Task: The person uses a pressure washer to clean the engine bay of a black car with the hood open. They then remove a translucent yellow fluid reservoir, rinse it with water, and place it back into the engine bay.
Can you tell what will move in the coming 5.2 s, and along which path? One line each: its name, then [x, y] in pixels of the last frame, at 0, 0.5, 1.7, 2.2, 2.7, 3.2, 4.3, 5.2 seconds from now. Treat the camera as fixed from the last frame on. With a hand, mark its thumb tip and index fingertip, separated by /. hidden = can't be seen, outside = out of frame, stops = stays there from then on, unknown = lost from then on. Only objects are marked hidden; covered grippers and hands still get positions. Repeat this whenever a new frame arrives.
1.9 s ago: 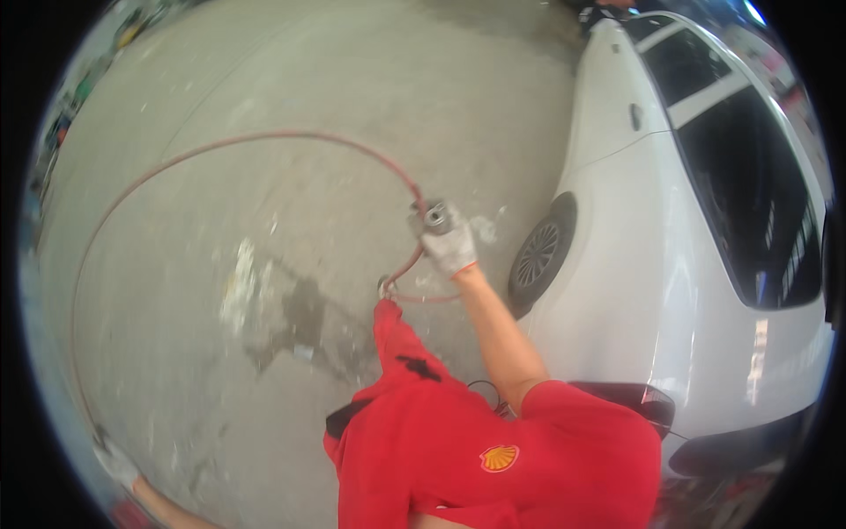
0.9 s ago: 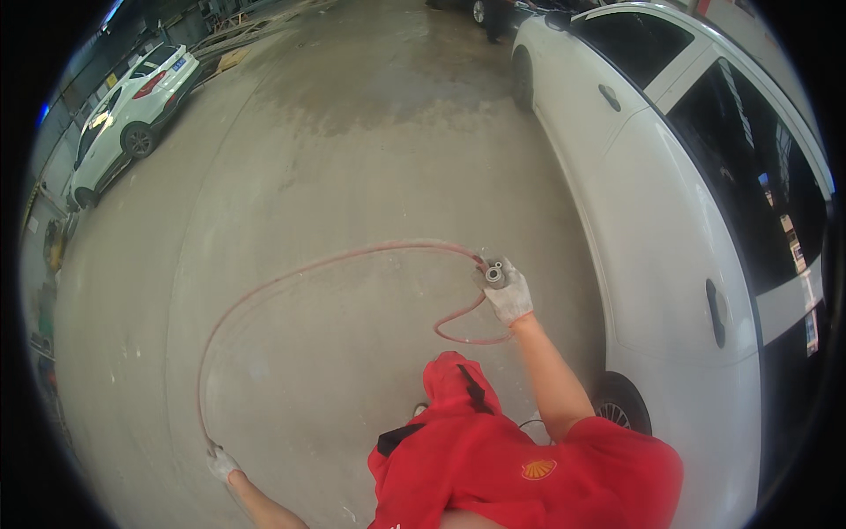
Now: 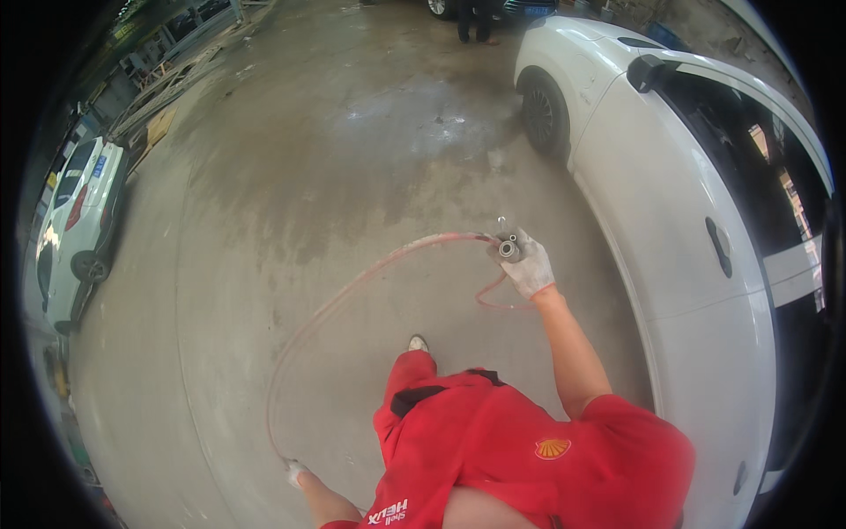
metal air blow gun: [509, 247] [475, 89] outside outside outside outside outside outside
long red air hose: [350, 287] [337, 49] outside outside outside outside outside outside
left hand: [284, 456]/[294, 462] [205, 183]/[207, 198] [339, 13]/[336, 18] [369, 15]/[365, 18] outside outside outside outside
right hand: [490, 248]/[502, 240] [463, 90]/[472, 83] outside outside outside outside outside outside

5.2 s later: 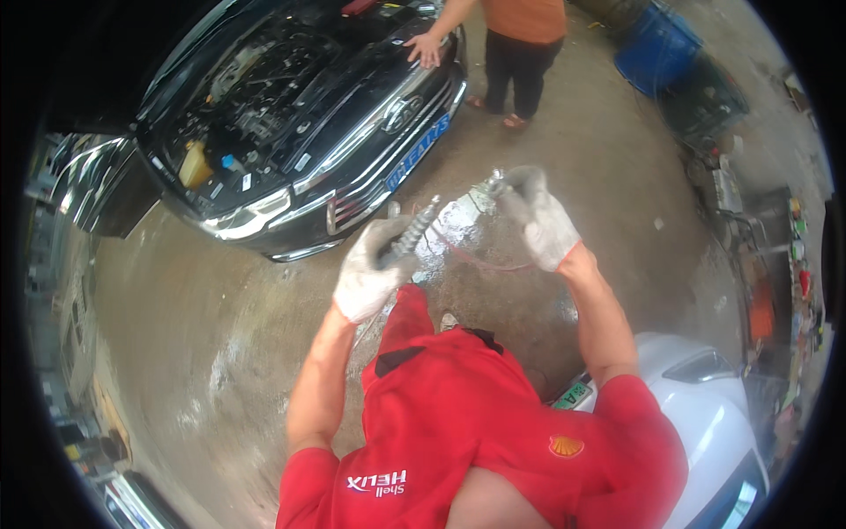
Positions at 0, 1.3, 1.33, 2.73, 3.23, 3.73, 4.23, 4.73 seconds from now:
metal air blow gun: [502, 190] [391, 134] [401, 128] [613, 59] [635, 43] [636, 4] hidden hidden
long red air hose: [463, 255] [434, 112] [441, 109] [575, 128] [571, 106] [577, 73] [595, 44] [610, 18]
left hand: [413, 265]/[406, 230] [320, 193]/[342, 178] [327, 187]/[348, 175] [580, 109]/[570, 105] [581, 112]/[575, 123] [587, 76]/[582, 81] outside [598, 12]/[597, 20]
right hand: [499, 197]/[504, 182] [379, 158]/[384, 158] [385, 153]/[390, 154] [615, 55]/[605, 58] [635, 40]/[632, 42] [634, 1]/[634, 3] outside outside

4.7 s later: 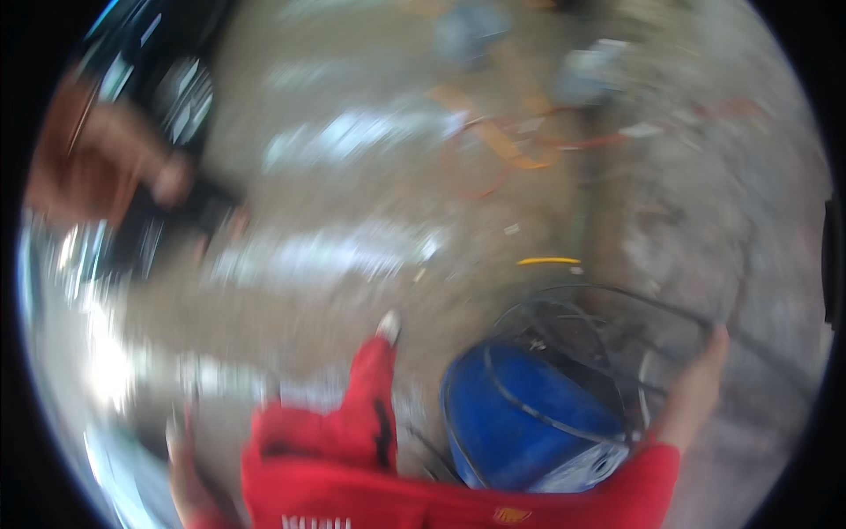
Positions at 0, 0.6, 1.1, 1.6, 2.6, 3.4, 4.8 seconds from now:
metal air blow gun: hidden hidden [163, 413] [106, 464] hidden hidden [57, 298]
long red air hose: [189, 413] [181, 433] [167, 419] [122, 465] [125, 439] [97, 430] [101, 353]
left hand: [185, 388]/[185, 387] [186, 448]/[183, 447] [172, 431]/[166, 421] [138, 489]/[131, 475] [94, 459]/[98, 458] [76, 428]/[72, 418] [78, 402]/[80, 400]
right hand: [702, 266]/[704, 267] [679, 212]/[679, 216] [161, 414]/[155, 402] [108, 468]/[105, 458] [100, 465]/[103, 458] [83, 431]/[78, 417] [57, 298]/[61, 299]

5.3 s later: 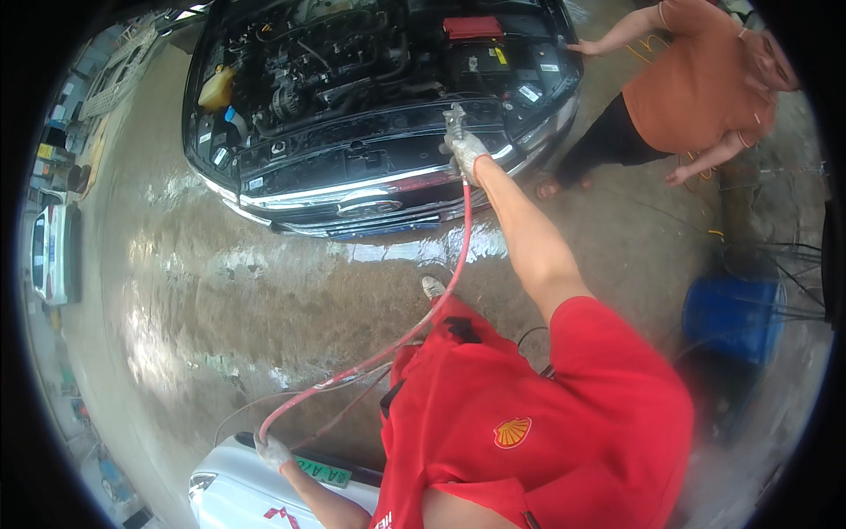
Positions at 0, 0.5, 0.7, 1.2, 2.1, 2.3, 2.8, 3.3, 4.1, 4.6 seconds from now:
metal air blow gun: [455, 127] [394, 138] [460, 151] [336, 167] [294, 173] [329, 181] [269, 181] [436, 133] [356, 56] [379, 70]
long red air hose: [403, 340] [406, 353] [395, 336] [372, 341] [353, 347] [364, 361] [347, 344] [363, 309] [340, 250] [357, 251]
left hand: [262, 432]/[259, 427] [269, 421]/[263, 418] [269, 422]/[267, 418] [251, 412]/[250, 409] [253, 422]/[254, 422] [254, 422]/[254, 420] [255, 429]/[254, 424] [233, 382]/[243, 383] [238, 365]/[245, 364] [248, 361]/[257, 363]
right hand: [445, 138]/[444, 142] [386, 157]/[392, 156] [439, 155]/[441, 162] [334, 177]/[338, 185] [288, 174]/[299, 197] [315, 176]/[323, 201] [270, 182]/[277, 192] [428, 120]/[424, 145] [357, 44]/[355, 58] [375, 57]/[380, 71]

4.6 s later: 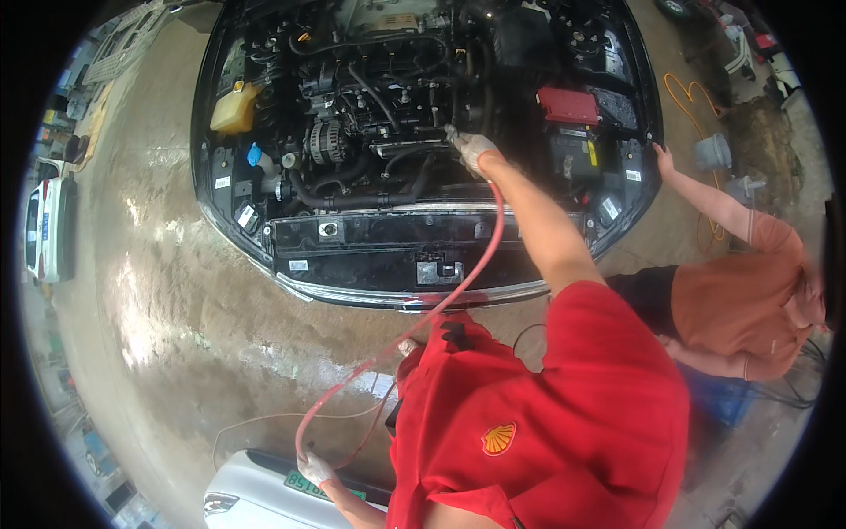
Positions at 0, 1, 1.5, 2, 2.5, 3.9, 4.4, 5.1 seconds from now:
metal air blow gun: [455, 138] [484, 114] [494, 77] [460, 73] [423, 78] [426, 54] [449, 64] [427, 65]
long red air hose: [407, 335] [442, 320] [427, 289] [440, 291] [428, 285] [429, 269] [459, 281] [462, 261]
left hand: [305, 446]/[310, 443] [325, 429]/[329, 427] [321, 431]/[325, 428] [324, 426]/[327, 423] [334, 417]/[338, 419] [346, 424]/[348, 422] [351, 422]/[354, 418] [382, 395]/[386, 400]
right hand: [455, 123]/[454, 135] [483, 116]/[481, 123] [490, 77]/[490, 81] [456, 77]/[457, 82] [429, 84]/[432, 73] [426, 59]/[433, 50] [448, 60]/[447, 73] [439, 73]/[435, 58]

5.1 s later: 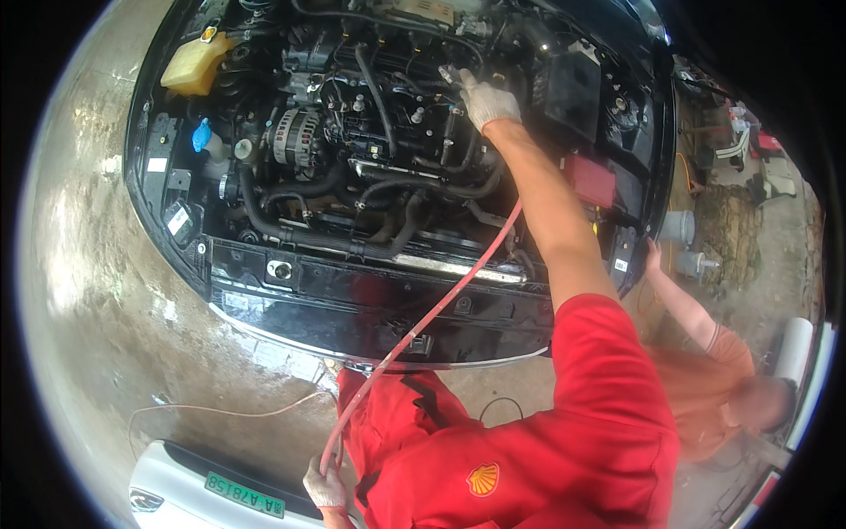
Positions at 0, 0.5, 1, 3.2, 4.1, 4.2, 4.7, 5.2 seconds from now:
metal air blow gun: [452, 78] [452, 75] [392, 56] [386, 27] [358, 22] [365, 23] [410, 33] [407, 43]
long red air hose: [426, 320] [419, 325] [409, 323] [358, 311] [315, 285] [319, 293] [325, 285] [326, 293]
left hand: [327, 457]/[330, 459] [324, 458]/[327, 459] [312, 461]/[317, 462] [286, 487]/[293, 485] [202, 424]/[213, 432] [198, 419]/[210, 428] [195, 409]/[207, 417] [191, 408]/[204, 418]
right hand: [464, 93]/[464, 72] [464, 89]/[466, 70] [401, 73]/[407, 61] [379, 25]/[397, 38] [354, 20]/[374, 28] [360, 22]/[379, 31] [400, 28]/[418, 40] [403, 41]/[418, 52]

